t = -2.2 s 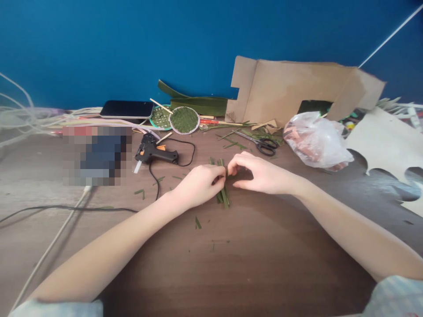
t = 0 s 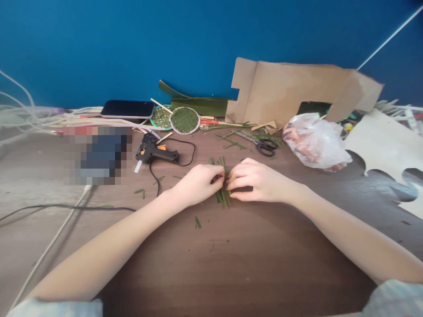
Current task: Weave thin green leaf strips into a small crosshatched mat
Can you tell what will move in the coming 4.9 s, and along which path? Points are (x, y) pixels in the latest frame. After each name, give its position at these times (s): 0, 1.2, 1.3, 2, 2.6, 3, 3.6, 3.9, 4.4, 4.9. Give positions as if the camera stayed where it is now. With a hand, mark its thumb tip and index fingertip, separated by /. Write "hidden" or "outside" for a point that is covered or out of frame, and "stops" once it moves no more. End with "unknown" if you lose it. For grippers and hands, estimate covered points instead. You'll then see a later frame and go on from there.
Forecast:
left hand: (221, 180)/(222, 186) (214, 182)/(225, 185) (214, 182)/(226, 187) (212, 184)/(231, 184) (208, 182)/(220, 184) (209, 173)/(218, 179) (213, 183)/(211, 173) (213, 183)/(211, 174) (208, 179)/(208, 174) (208, 178)/(209, 173)
right hand: (232, 195)/(230, 193) (232, 169)/(232, 177) (232, 168)/(232, 178) (231, 168)/(232, 177) (232, 176)/(231, 182) (233, 176)/(232, 180) (225, 188)/(222, 172) (226, 183)/(223, 175) (228, 177)/(228, 177) (229, 177)/(224, 175)

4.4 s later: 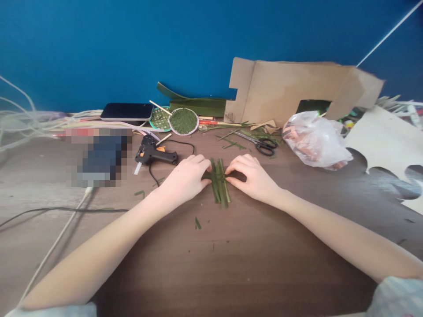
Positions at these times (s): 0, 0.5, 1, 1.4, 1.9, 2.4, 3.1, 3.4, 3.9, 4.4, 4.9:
left hand: (207, 180)/(208, 175) (207, 179)/(208, 173) (209, 178)/(210, 174) (215, 182)/(216, 178) (219, 182)/(219, 181) (218, 182)/(218, 182) (216, 182)/(219, 180) (215, 182)/(223, 180) (216, 181)/(223, 179) (215, 181)/(222, 180) (217, 182)/(226, 181)
right hand: (227, 177)/(228, 177) (228, 177)/(223, 175) (231, 175)/(227, 174) (230, 175)/(228, 172) (229, 175)/(229, 169) (225, 180)/(220, 162) (223, 187)/(220, 168) (224, 186)/(220, 168) (231, 171)/(227, 168) stops

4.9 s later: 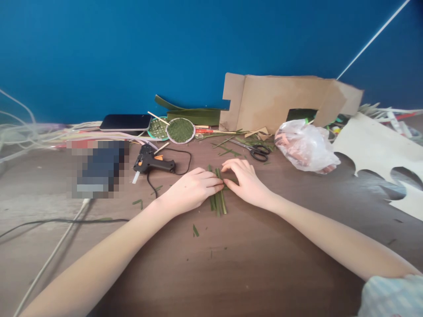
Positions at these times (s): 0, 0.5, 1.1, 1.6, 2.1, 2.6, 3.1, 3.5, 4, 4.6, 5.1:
short green leaf strip: hidden hidden hidden (223, 145) (226, 150) (222, 191) (222, 194) (220, 194) (227, 158) stops
right hand: (228, 180)/(223, 174) (238, 156)/(232, 155) (222, 141)/(220, 146) (224, 141)/(220, 145) (226, 143)/(228, 140) (226, 182)/(225, 178) (226, 184)/(226, 182) (225, 181)/(225, 183) (244, 146)/(238, 141) (213, 140)/(211, 138) (212, 138)/(212, 139)

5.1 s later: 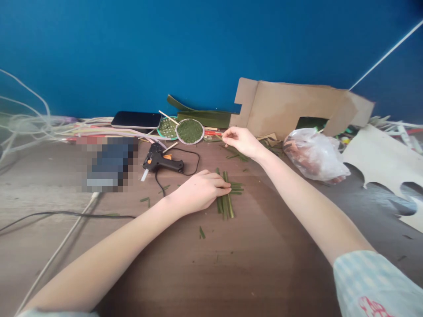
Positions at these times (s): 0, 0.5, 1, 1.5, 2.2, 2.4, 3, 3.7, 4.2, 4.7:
long thin green leaf strip: (221, 141) (234, 139) (239, 150) (237, 196) (236, 193) (236, 193) (237, 194) (240, 199) (245, 194) (239, 198)
right hand: (223, 140)/(223, 141) (236, 140)/(236, 131) (243, 152)/(243, 154) (247, 195)/(241, 199) (232, 190)/(229, 169) (234, 189)/(233, 168) (234, 188)/(234, 172) (236, 184)/(235, 179) (238, 178)/(234, 173) (233, 182)/(231, 176)

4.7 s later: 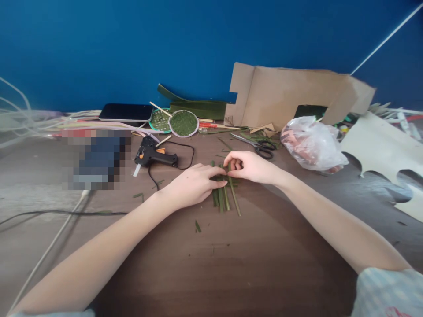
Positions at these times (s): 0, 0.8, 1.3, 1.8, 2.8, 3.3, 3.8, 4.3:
right hand: (229, 175)/(227, 169) (228, 175)/(226, 168) (228, 175)/(226, 167) (227, 175)/(227, 167) (241, 175)/(242, 177) (242, 172)/(240, 175) (234, 168)/(230, 166) (231, 171)/(235, 170)

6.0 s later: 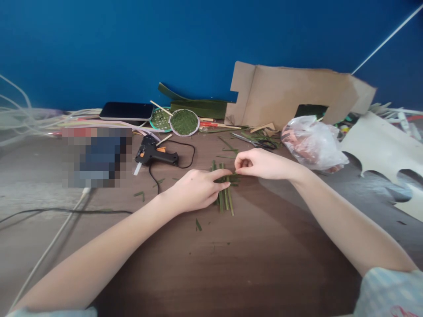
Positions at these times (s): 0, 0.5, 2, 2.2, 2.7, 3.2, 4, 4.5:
right hand: (238, 172)/(240, 173) (234, 171)/(234, 168) (234, 168)/(235, 167) (235, 168)/(232, 167) (227, 170)/(226, 166) (231, 165)/(231, 165) (233, 172)/(233, 173) (238, 175)/(238, 172)

